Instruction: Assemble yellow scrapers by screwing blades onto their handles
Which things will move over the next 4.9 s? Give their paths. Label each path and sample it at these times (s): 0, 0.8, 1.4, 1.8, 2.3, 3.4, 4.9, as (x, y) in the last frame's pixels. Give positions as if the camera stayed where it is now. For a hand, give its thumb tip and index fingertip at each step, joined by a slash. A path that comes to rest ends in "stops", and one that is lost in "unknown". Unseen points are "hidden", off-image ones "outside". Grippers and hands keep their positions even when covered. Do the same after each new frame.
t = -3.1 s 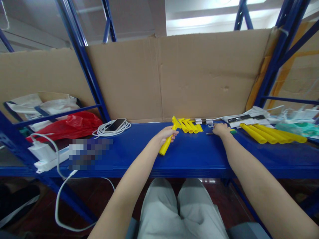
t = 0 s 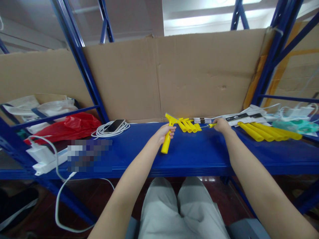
green and yellow screwdriver: hidden (192, 121) (191, 121) (191, 122) (189, 122) (187, 119) (186, 121)

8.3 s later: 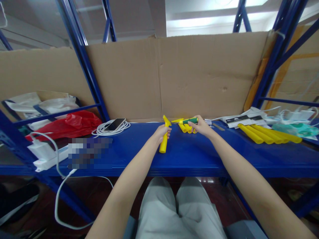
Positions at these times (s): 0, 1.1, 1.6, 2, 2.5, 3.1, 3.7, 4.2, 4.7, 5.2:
right hand: (187, 122)/(192, 120) (190, 117)/(194, 115) (194, 118)/(194, 117) (192, 114)/(193, 114) (194, 114)/(193, 116) (195, 114)/(194, 113) (195, 114)/(193, 116) (196, 115)/(194, 118) (195, 114)/(196, 119) (193, 115)/(197, 118)

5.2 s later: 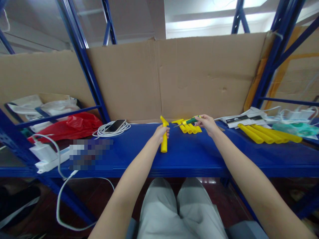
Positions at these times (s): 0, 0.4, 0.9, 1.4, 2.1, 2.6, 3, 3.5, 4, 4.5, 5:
yellow scraper: (164, 135) (164, 135) (166, 136) (168, 135) (171, 137) (172, 137) (171, 136) stops
green and yellow screwdriver: (187, 122) (188, 128) (192, 135) stops
left hand: (169, 129)/(168, 126) (169, 129)/(167, 126) (172, 130)/(172, 124) (172, 137)/(177, 128) (176, 139)/(180, 131) (176, 138)/(181, 132) (175, 135)/(181, 128) (176, 134)/(181, 127) (175, 134)/(181, 126) (174, 132)/(178, 124) (175, 134)/(182, 127)
right hand: (193, 116)/(197, 118) (192, 121)/(196, 123) (196, 133)/(204, 137) unknown

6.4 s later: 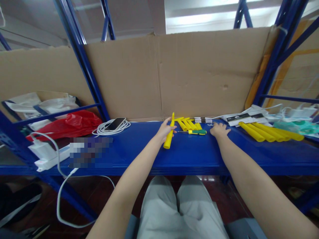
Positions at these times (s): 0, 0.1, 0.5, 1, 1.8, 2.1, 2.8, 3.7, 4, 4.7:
left hand: (176, 127)/(172, 118) (176, 127)/(173, 118) (176, 128)/(173, 117) (176, 128)/(173, 118) (179, 130)/(177, 119) (183, 131)/(181, 122) (183, 132)/(182, 122) (183, 131)/(182, 122) (179, 129)/(178, 120) (173, 128)/(169, 120)
right hand: (214, 127)/(214, 124) (214, 127)/(214, 124) (211, 128)/(213, 124) (210, 129)/(213, 125) (191, 120)/(193, 122) (183, 121)/(186, 122) (184, 121)/(187, 122) (185, 121)/(184, 123) (183, 126)/(177, 121) (198, 131)/(197, 127)

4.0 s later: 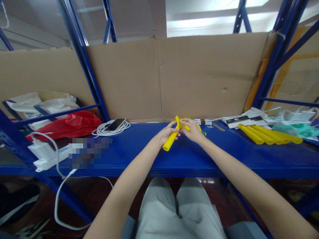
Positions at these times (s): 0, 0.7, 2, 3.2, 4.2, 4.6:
green and yellow screwdriver: (194, 133) (193, 134) (195, 121) (191, 116) (189, 120) (188, 118)
left hand: (179, 131)/(178, 121) (173, 129)/(169, 121) (173, 129)/(171, 122) (176, 129)/(173, 122) (174, 131)/(171, 123) (173, 131)/(170, 123)
right hand: (183, 127)/(177, 123) (197, 133)/(196, 129) (199, 114)/(202, 115) (199, 111)/(200, 113) (195, 113)/(196, 114) (198, 113)/(197, 115)

